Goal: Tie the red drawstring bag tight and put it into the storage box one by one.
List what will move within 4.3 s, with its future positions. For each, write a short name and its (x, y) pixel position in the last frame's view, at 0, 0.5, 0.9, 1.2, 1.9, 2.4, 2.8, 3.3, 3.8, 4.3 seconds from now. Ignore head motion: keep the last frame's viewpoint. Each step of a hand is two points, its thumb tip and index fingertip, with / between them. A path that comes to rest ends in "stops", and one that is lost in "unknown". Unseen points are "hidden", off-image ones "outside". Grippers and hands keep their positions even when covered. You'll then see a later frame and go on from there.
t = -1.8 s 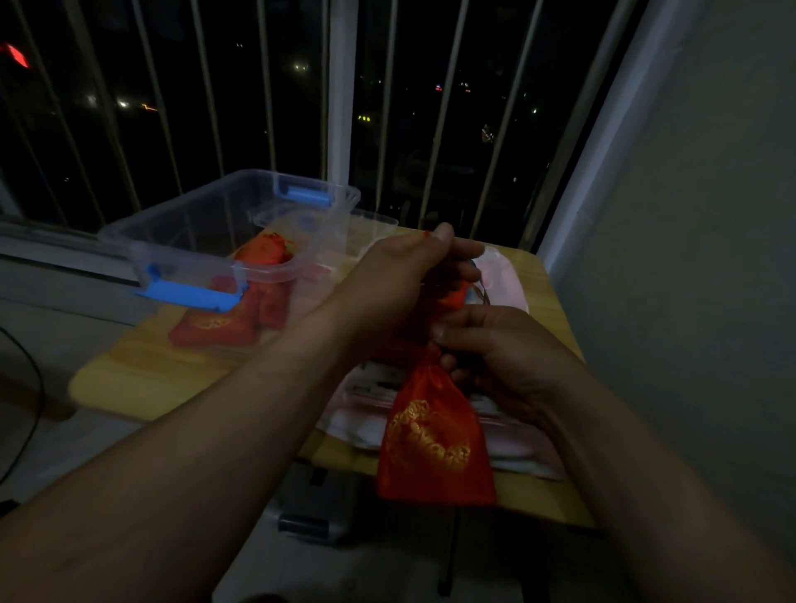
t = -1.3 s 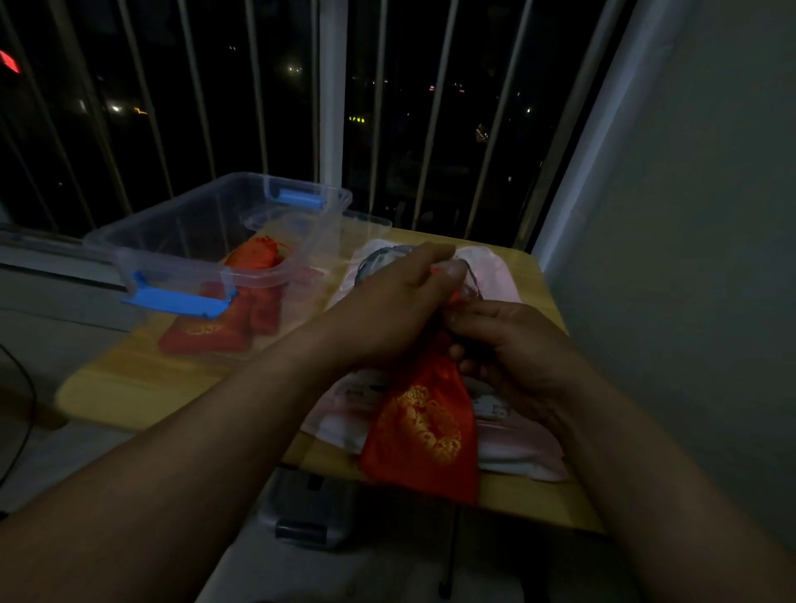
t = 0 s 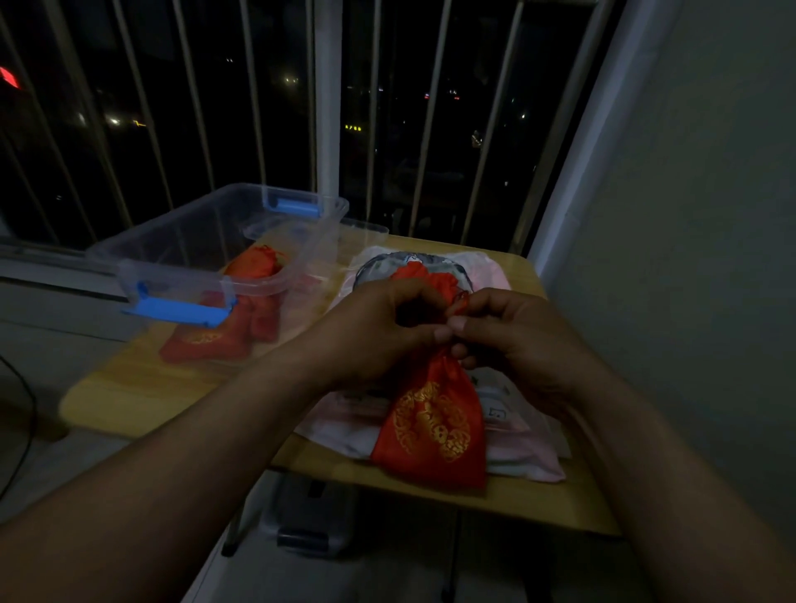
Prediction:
red drawstring bag with gold emblem: (434, 420) (446, 421) (449, 415) (447, 406) (452, 388) (483, 384) (449, 355) (429, 272) (235, 231) (207, 330)
bunch of red drawstring bags: (420, 281) (417, 280) (411, 276) (418, 278) (420, 273) (411, 284) (410, 278) (410, 348) (396, 331) (406, 344)
left hand: (447, 331)/(448, 319) (440, 330)/(427, 337) (440, 325)/(442, 327) (437, 317)/(437, 324) (433, 303)/(426, 318) (429, 312)/(424, 333) (429, 302)/(421, 325) (372, 292)/(404, 304) (355, 289)/(372, 284) (381, 300)/(381, 283)
right hand: (454, 326)/(450, 325) (451, 320)/(446, 319) (445, 310)/(428, 308) (445, 307)/(437, 307) (452, 299)/(444, 301) (470, 296)/(464, 302) (469, 281)/(460, 285) (451, 253)/(442, 260) (302, 171)/(298, 204) (445, 288)/(440, 312)

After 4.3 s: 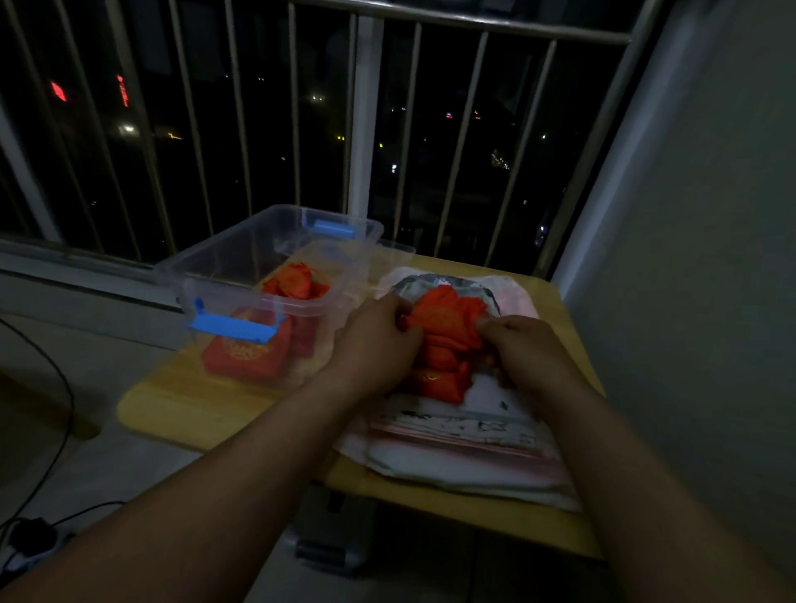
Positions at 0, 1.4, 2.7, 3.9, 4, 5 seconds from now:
red drawstring bag with gold emblem: (445, 318) (476, 388) (465, 425) (506, 411) (507, 423) (444, 430)
bunch of red drawstring bags: (440, 369) hidden hidden (453, 385) (452, 384) (446, 308)
left hand: (419, 326)/(418, 309) (470, 314)/(483, 322) (456, 297)/(457, 327) (465, 304)/(465, 331) (461, 300)/(464, 330) (479, 343)/(491, 337)
right hand: (479, 317)/(473, 339) (504, 319)/(491, 316) (540, 327)/(528, 314) (492, 335)/(471, 338) (491, 339)/(476, 338) (486, 349)/(482, 355)

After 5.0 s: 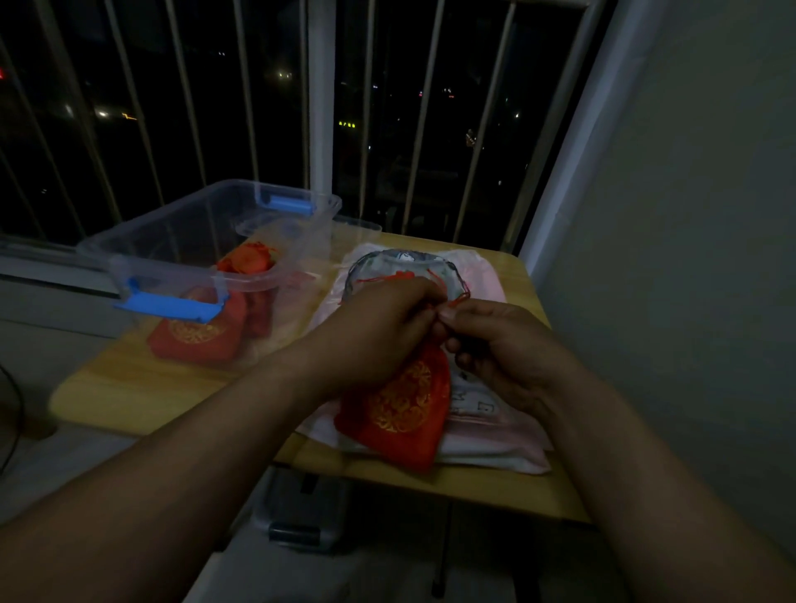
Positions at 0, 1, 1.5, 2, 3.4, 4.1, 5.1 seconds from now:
red drawstring bag with gold emblem: (400, 400) (398, 395) (415, 398) (458, 394) (452, 357) (418, 263) (342, 219)
bunch of red drawstring bags: (398, 277) (410, 283) (407, 282) (401, 280) (413, 289) (399, 336) (414, 330)
left hand: (432, 311)/(445, 304) (431, 322)/(425, 328) (432, 326)/(428, 328) (435, 322)/(430, 328) (441, 305)/(439, 329) (354, 276)/(382, 278) (389, 295)/(397, 278)
right hand: (440, 317)/(436, 324) (440, 316)/(438, 317) (442, 318)/(439, 314) (436, 310)/(428, 313) (474, 272)/(467, 273) (425, 240)/(417, 242) (395, 243)/(384, 245)

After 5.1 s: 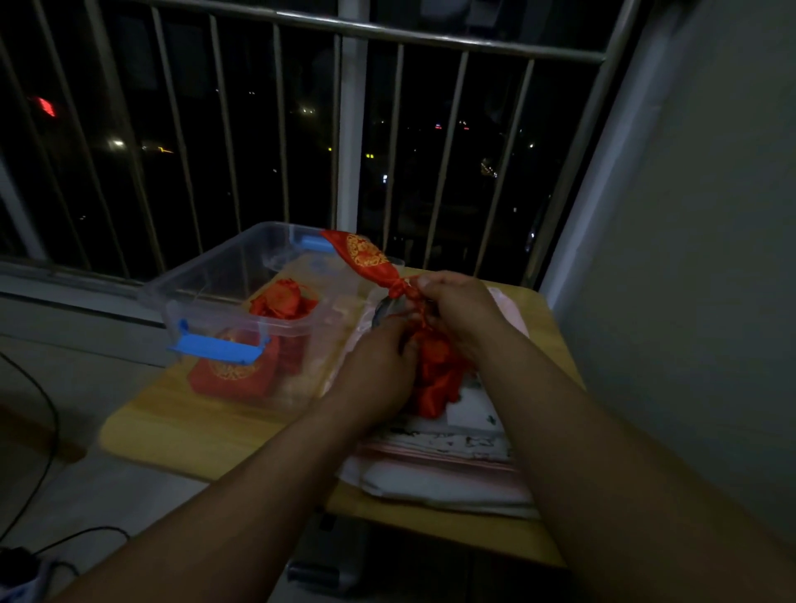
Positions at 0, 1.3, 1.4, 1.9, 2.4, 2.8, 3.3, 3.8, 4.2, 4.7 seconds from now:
red drawstring bag with gold emblem: (367, 259) (298, 344) stops
red drawstring bag with gold emblem: hidden hidden (430, 338) (456, 346) (452, 347) (469, 377) (458, 378) (461, 376) (456, 390) (448, 413)
bunch of red drawstring bags: (438, 370) (435, 361) (432, 380) (439, 390) (430, 402) (423, 400) (415, 396) (407, 393) (416, 381) (428, 365)
left hand: (414, 336)/(421, 319) (417, 334)/(413, 331) (418, 338)/(412, 331) (432, 347)/(437, 334) (437, 306)/(452, 311) (451, 312)/(468, 321) (428, 302)/(443, 337) (404, 296)/(428, 325) (422, 301)/(425, 326) (422, 297)/(426, 319)
right hand: (419, 285)/(409, 286) (396, 266)/(390, 275) (440, 295)/(433, 306) (469, 346)/(468, 342) (477, 339)/(481, 325) (477, 333)/(463, 329) (484, 319)/(469, 321) (513, 329)/(505, 335) (497, 327)/(491, 339) (509, 336)/(507, 344)

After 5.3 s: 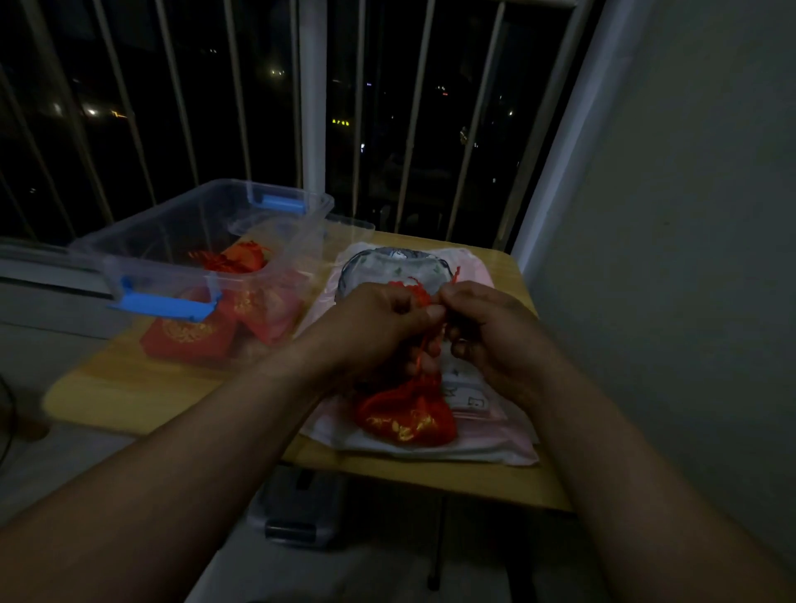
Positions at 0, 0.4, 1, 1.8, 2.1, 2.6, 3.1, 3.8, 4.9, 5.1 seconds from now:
red drawstring bag with gold emblem: (408, 408) (409, 394) (413, 369) (419, 378) (423, 345) (424, 360) (422, 363) (417, 385) (425, 380) (428, 382)
left hand: (438, 305)/(438, 330) (425, 286)/(430, 310) (413, 271)/(418, 302) (411, 262)/(410, 287) (387, 255)/(386, 290) (430, 281)/(426, 307) (416, 275)/(408, 306) (441, 265)/(449, 287) (433, 302)/(434, 319) (438, 318)/(432, 325)
right hand: (443, 291)/(431, 302) (432, 305)/(413, 328) (433, 298)/(417, 309) (416, 314)/(401, 320) (451, 287)/(434, 283) (440, 297)/(426, 292) (436, 302)/(423, 301) (419, 308)/(414, 315) (442, 313)/(437, 312) (443, 319)/(436, 316)

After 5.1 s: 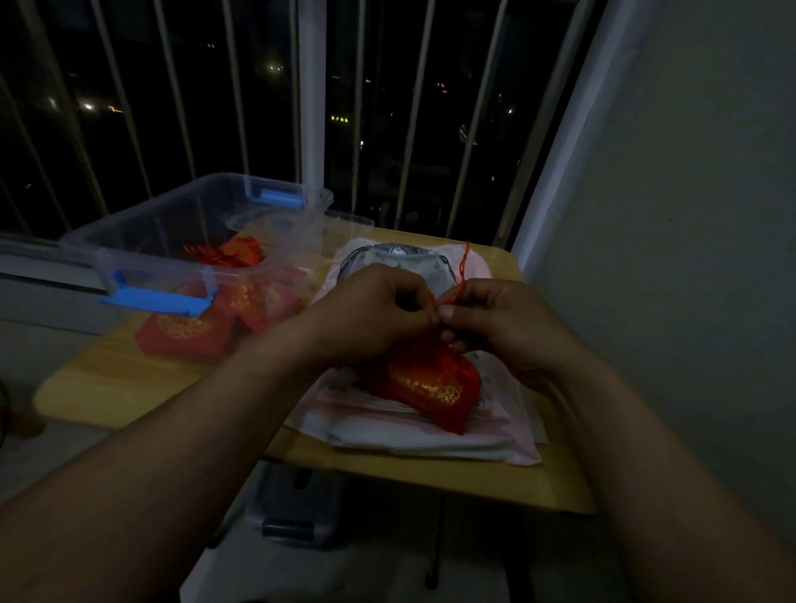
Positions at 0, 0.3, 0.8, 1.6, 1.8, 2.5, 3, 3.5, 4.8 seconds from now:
red drawstring bag with gold emblem: (429, 379) (430, 380) (431, 379) (429, 376) (429, 378) (443, 379) (460, 383) (459, 361) (318, 139)
bunch of red drawstring bags: hidden hidden hidden hidden hidden hidden (326, 314) (323, 313) (399, 318)
left hand: (440, 314)/(434, 321) (438, 318)/(439, 308) (433, 311)/(424, 313) (432, 297)/(430, 313) (434, 298)/(428, 313) (439, 296)/(437, 310) (452, 290)/(453, 306) (443, 287)/(436, 311) (367, 276)/(376, 292)
right hand: (445, 315)/(438, 312) (449, 315)/(441, 308) (445, 306)/(436, 303) (437, 293)/(429, 290) (443, 293)/(432, 291) (444, 285)/(435, 279) (465, 272)/(450, 281) (486, 270)/(466, 275) (339, 125)/(333, 150)

